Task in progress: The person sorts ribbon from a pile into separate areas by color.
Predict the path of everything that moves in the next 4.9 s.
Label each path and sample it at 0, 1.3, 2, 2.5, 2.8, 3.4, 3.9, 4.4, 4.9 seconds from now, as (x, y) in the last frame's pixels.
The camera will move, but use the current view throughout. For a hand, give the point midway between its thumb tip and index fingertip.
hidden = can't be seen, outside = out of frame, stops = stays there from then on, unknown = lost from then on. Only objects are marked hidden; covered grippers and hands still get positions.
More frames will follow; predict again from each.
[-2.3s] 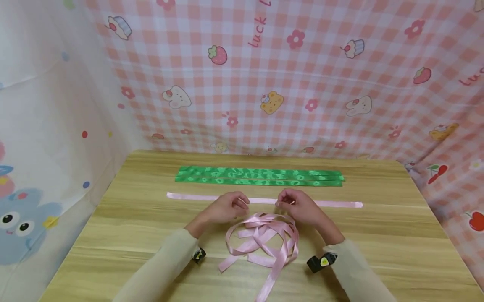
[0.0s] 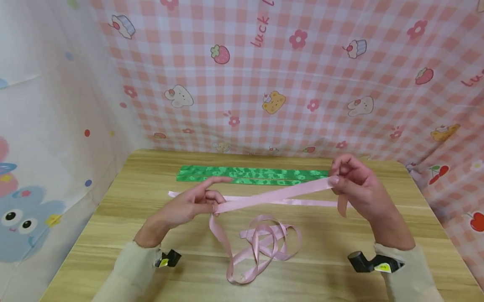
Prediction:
pink satin ribbon: (265, 198) (264, 202) (265, 202) (265, 209) (264, 210) (264, 206) stops
left hand: (225, 192) (177, 193) (164, 189) (165, 194) (165, 194) (166, 193) (167, 193) (166, 192) (163, 187)
right hand: (327, 176) (347, 200) (359, 202) (361, 208) (360, 209) (359, 203) (359, 204) (359, 203) (362, 199)

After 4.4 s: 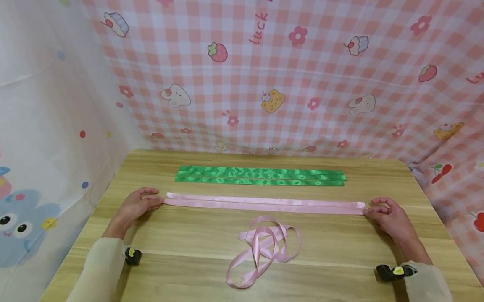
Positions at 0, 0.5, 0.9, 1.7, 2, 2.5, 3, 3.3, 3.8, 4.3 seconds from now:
pink satin ribbon: (261, 219) (261, 219) (261, 219) (261, 227) (261, 222) (261, 219) (259, 210) (268, 204) (271, 204) (272, 204)
left hand: (164, 193) (161, 188) (199, 198) (254, 222) (257, 220) (258, 211) (242, 200) (227, 195) (206, 194) (185, 192)
right hand: (360, 203) (364, 200) (326, 201) (275, 222) (274, 216) (280, 212) (306, 200) (334, 193) (348, 195) (354, 197)

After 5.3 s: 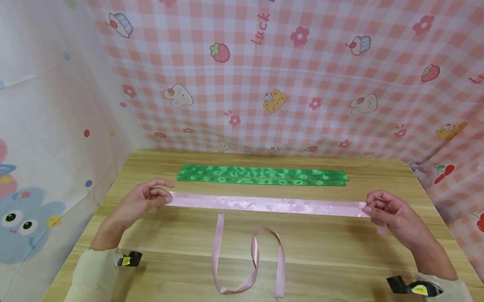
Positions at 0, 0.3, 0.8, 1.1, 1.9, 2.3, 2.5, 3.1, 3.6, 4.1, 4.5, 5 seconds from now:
pink satin ribbon: (271, 206) (269, 208) (267, 211) (268, 212) (268, 214) (268, 215) (268, 215) (268, 215) (263, 216) stops
left hand: (175, 191) (172, 193) (170, 194) (167, 195) (168, 198) (168, 199) (169, 198) (169, 198) (172, 196) (217, 213) (244, 229) (253, 233)
right hand: (360, 204) (360, 206) (362, 210) (363, 212) (358, 212) (359, 210) (359, 210) (359, 209) (365, 204) (303, 215) (268, 229) (267, 228)

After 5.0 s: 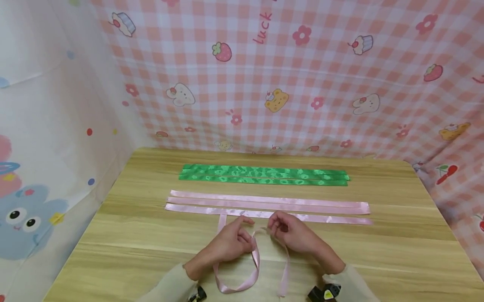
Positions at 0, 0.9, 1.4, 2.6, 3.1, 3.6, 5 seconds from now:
pink satin ribbon: (247, 284) (246, 241) (255, 220) (262, 217) (266, 217) (267, 216) (268, 224)
left hand: (254, 232) (253, 210) (238, 206) (215, 196) (205, 198) (193, 200) (167, 204)
right hand: (268, 227) (264, 211) (283, 212) (307, 211) (327, 210) (342, 214) (362, 220)

